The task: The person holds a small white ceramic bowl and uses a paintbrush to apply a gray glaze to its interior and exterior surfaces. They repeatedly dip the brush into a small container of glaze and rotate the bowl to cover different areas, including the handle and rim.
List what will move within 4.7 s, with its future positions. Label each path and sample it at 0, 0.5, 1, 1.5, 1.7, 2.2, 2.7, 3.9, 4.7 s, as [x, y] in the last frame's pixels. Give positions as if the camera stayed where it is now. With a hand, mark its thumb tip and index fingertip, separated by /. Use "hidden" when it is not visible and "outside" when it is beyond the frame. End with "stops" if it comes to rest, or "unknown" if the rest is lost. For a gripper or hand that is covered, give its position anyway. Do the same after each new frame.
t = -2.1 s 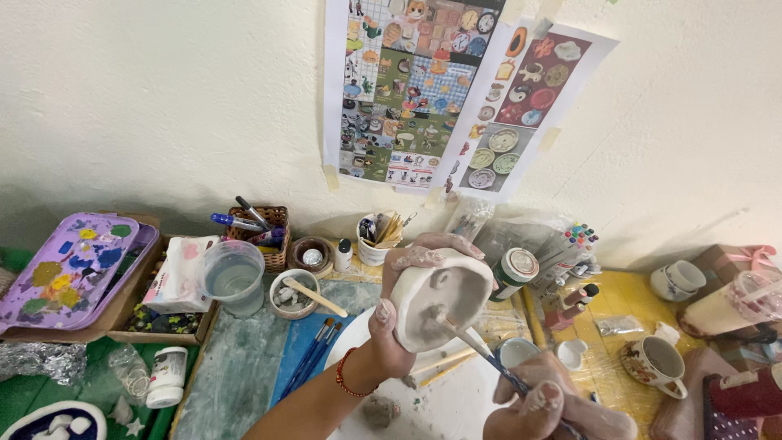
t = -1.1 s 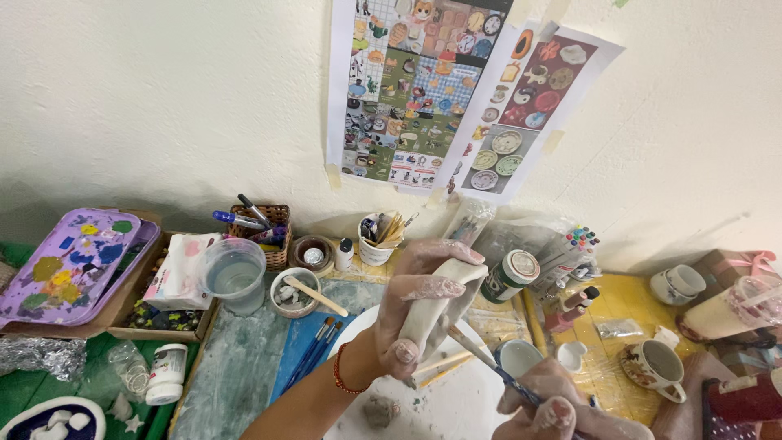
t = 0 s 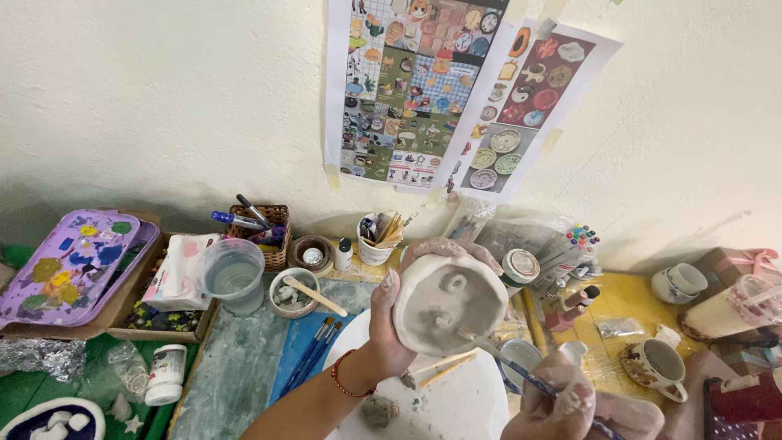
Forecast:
small gray-white clay bowl: [450, 304] [443, 292] [442, 282] [441, 279] [438, 279] [445, 286] [448, 292] [438, 286] [460, 302]
blue-handled paintbrush: [547, 389] [499, 373] [540, 379] [536, 374] [532, 372] [509, 371] [562, 383] [625, 347] [544, 295]
left hand: [392, 270]/[456, 259] [387, 273]/[440, 241] [383, 250]/[435, 225] [380, 248]/[436, 224] [382, 244]/[438, 222] [393, 239]/[455, 230] [403, 243]/[476, 246] [391, 252]/[461, 237] [415, 251]/[474, 245]
right hand: [586, 377]/[542, 377] [543, 382]/[506, 382] [565, 355]/[524, 368] [540, 348]/[549, 358] [552, 356]/[530, 366] [530, 370]/[551, 374] [607, 386]/[610, 385] [654, 331]/[630, 329] [423, 339]/[509, 291]

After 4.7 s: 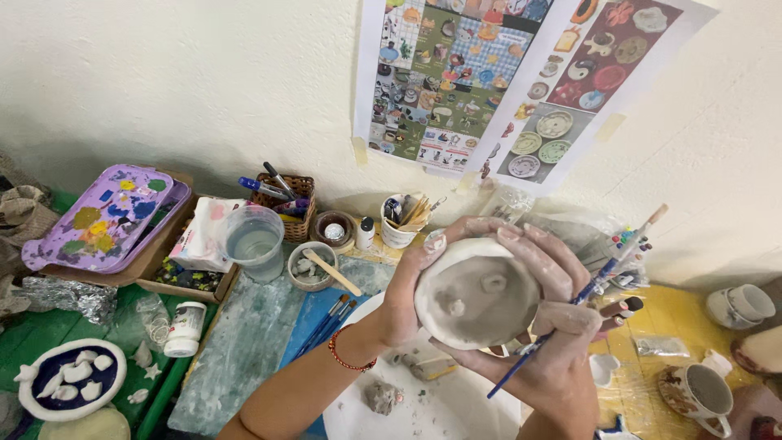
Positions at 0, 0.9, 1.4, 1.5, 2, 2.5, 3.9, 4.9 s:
small gray-white clay bowl: [478, 295] [503, 283] [518, 295] [518, 297] [511, 301] [505, 255] [499, 293] [495, 266]
blue-handled paintbrush: [579, 299] [605, 293] [628, 301] [630, 303] [623, 304] [631, 292] [602, 293] [663, 398]
left hand: [434, 231]/[504, 233] [448, 244]/[506, 241] [469, 309]/[497, 248] [469, 318]/[497, 248] [468, 273]/[465, 284] [449, 230]/[476, 239] [476, 329]/[512, 253] [487, 285]/[508, 214]
right hand: [431, 328]/[537, 289] [461, 315]/[565, 287] [479, 331]/[582, 267] [478, 333]/[585, 260] [476, 338]/[577, 314] [488, 309]/[596, 278] [527, 306]/[581, 305] [647, 359]/[620, 363]

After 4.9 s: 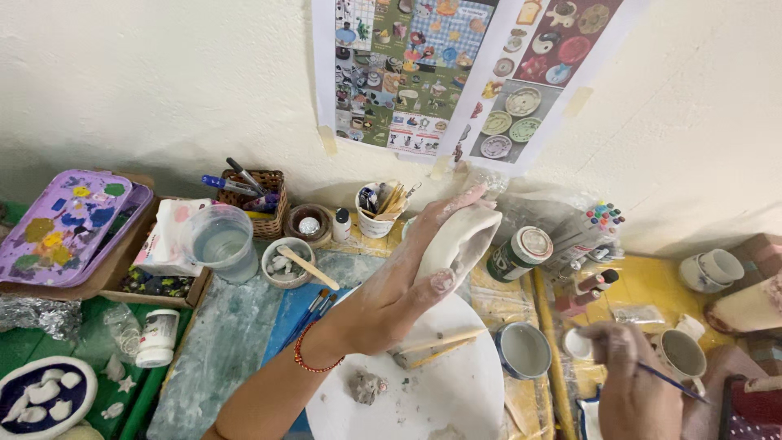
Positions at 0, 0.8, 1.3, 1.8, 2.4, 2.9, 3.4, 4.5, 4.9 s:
small gray-white clay bowl: [459, 251] [461, 264] [460, 273] [456, 269] [458, 277] [457, 272] [459, 277] [454, 277] [451, 270]
blue-handled paintbrush: [639, 365] [592, 360] [573, 338] [585, 356] [569, 329] [599, 361] [593, 357] [546, 364] [499, 383]
left hand: [449, 272]/[472, 196] [443, 277]/[481, 208] [425, 276]/[487, 213] [422, 271]/[479, 207] [430, 284]/[486, 214] [439, 286]/[478, 220] [457, 309]/[489, 236] [451, 307]/[486, 233] [444, 294]/[481, 231]
right hand: [622, 329]/[598, 335] [604, 364]/[598, 360] [588, 342]/[591, 340] [596, 358]/[601, 355] [593, 331]/[593, 333] [619, 360]/[609, 368] [603, 372]/[622, 360] [552, 370]/[548, 355] [506, 384]/[498, 371]

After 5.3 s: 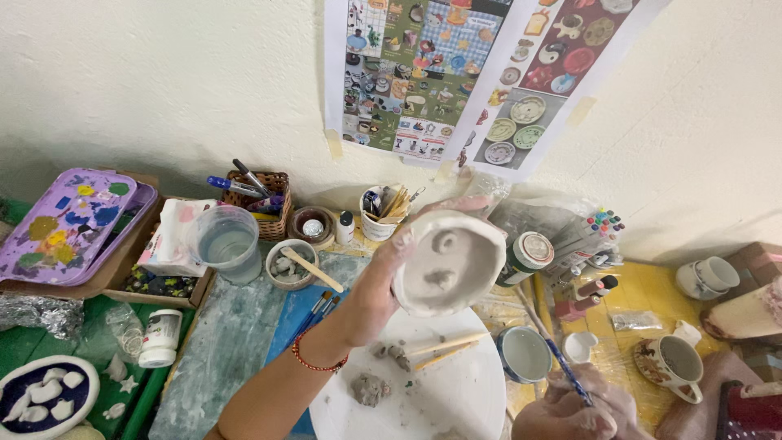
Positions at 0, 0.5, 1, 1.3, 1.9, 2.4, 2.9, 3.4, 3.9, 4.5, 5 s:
small gray-white clay bowl: [448, 263] [445, 250] [436, 234] [435, 238] [444, 266] stops
blue-handled paintbrush: [566, 365] [458, 392] [545, 366] [561, 366] [568, 383] [585, 407] [594, 388] [560, 383] [526, 386] [586, 379] [587, 368]
left hand: [406, 230]/[474, 206] [392, 204]/[470, 196] [380, 201]/[460, 201] [376, 208]/[445, 191] [383, 229]/[458, 203] [384, 234]/[458, 207] [386, 232]/[457, 206] [384, 225]/[460, 204] [388, 227]/[460, 206] [391, 232]/[462, 209] [387, 234]/[457, 210]
right hand: [569, 383]/[553, 386] [470, 410]/[466, 395] [558, 384]/[538, 378] [600, 398]/[593, 384] [551, 369]/[552, 371] [645, 428]/[617, 404] [636, 396]/[596, 390] [599, 395]/[583, 383] [569, 406]/[549, 383] [609, 389]/[596, 377] [618, 381]/[595, 379]

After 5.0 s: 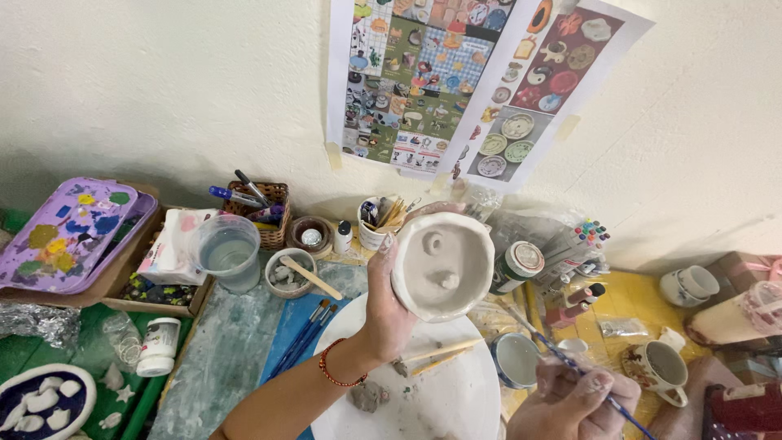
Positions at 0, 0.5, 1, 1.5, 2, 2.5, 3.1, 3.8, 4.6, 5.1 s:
small gray-white clay bowl: [442, 266] [439, 273] [433, 266] [429, 266] [422, 268] [416, 267] [416, 267] [408, 247] [435, 281] [438, 274]
blue-handled paintbrush: [577, 369] [545, 377] [500, 374] [563, 368] [541, 386] [458, 397] [470, 394] [599, 383] [526, 418] [525, 380]
left hand: [391, 239]/[455, 217] [390, 265]/[452, 221] [382, 255]/[441, 213] [371, 252]/[436, 208] [374, 276]/[415, 218] [366, 285]/[405, 223] [362, 281]/[403, 222] [347, 213]/[414, 188] [405, 219]/[468, 232] [419, 217]/[484, 238]
right hand: [605, 380]/[584, 380] [584, 384]/[561, 381] [539, 374]/[510, 369] [553, 360]/[557, 368] [589, 400]/[565, 392] [467, 423]/[458, 401] [477, 401]/[476, 395] [599, 371]/[590, 377] [576, 413]/[568, 393] [532, 377]/[531, 369]

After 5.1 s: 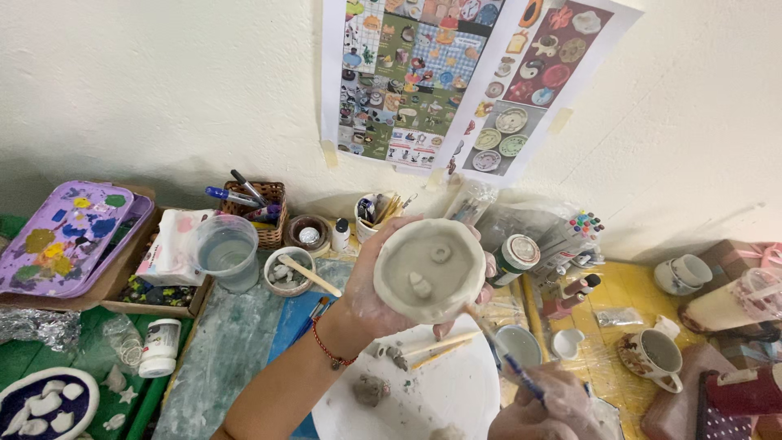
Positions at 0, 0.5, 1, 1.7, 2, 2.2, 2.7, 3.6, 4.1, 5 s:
small gray-white clay bowl: [430, 270] [429, 266] [435, 264] [436, 258] [431, 256] [429, 255] [451, 281] [486, 296] [485, 273] [487, 267]
blue-handled paintbrush: [519, 373] [492, 374] [548, 371] [453, 377] [470, 371] [530, 354] [561, 333] [564, 323] [606, 376] [555, 373]
left hand: [411, 214]/[475, 234] [419, 220]/[472, 234] [419, 224]/[473, 239] [417, 225]/[472, 231] [414, 224]/[470, 231] [404, 224]/[461, 226] [432, 226]/[474, 242] [463, 312]/[487, 276] [456, 285]/[474, 265] [458, 281]/[487, 260]
right hand: [526, 369]/[525, 361] [495, 379]/[484, 369] [565, 370]/[564, 358] [458, 384]/[463, 363] [478, 374]/[473, 362] [541, 373]/[517, 357] [467, 317]/[512, 333] [500, 326]/[526, 307] [621, 357]/[574, 342] [609, 422]/[575, 382]

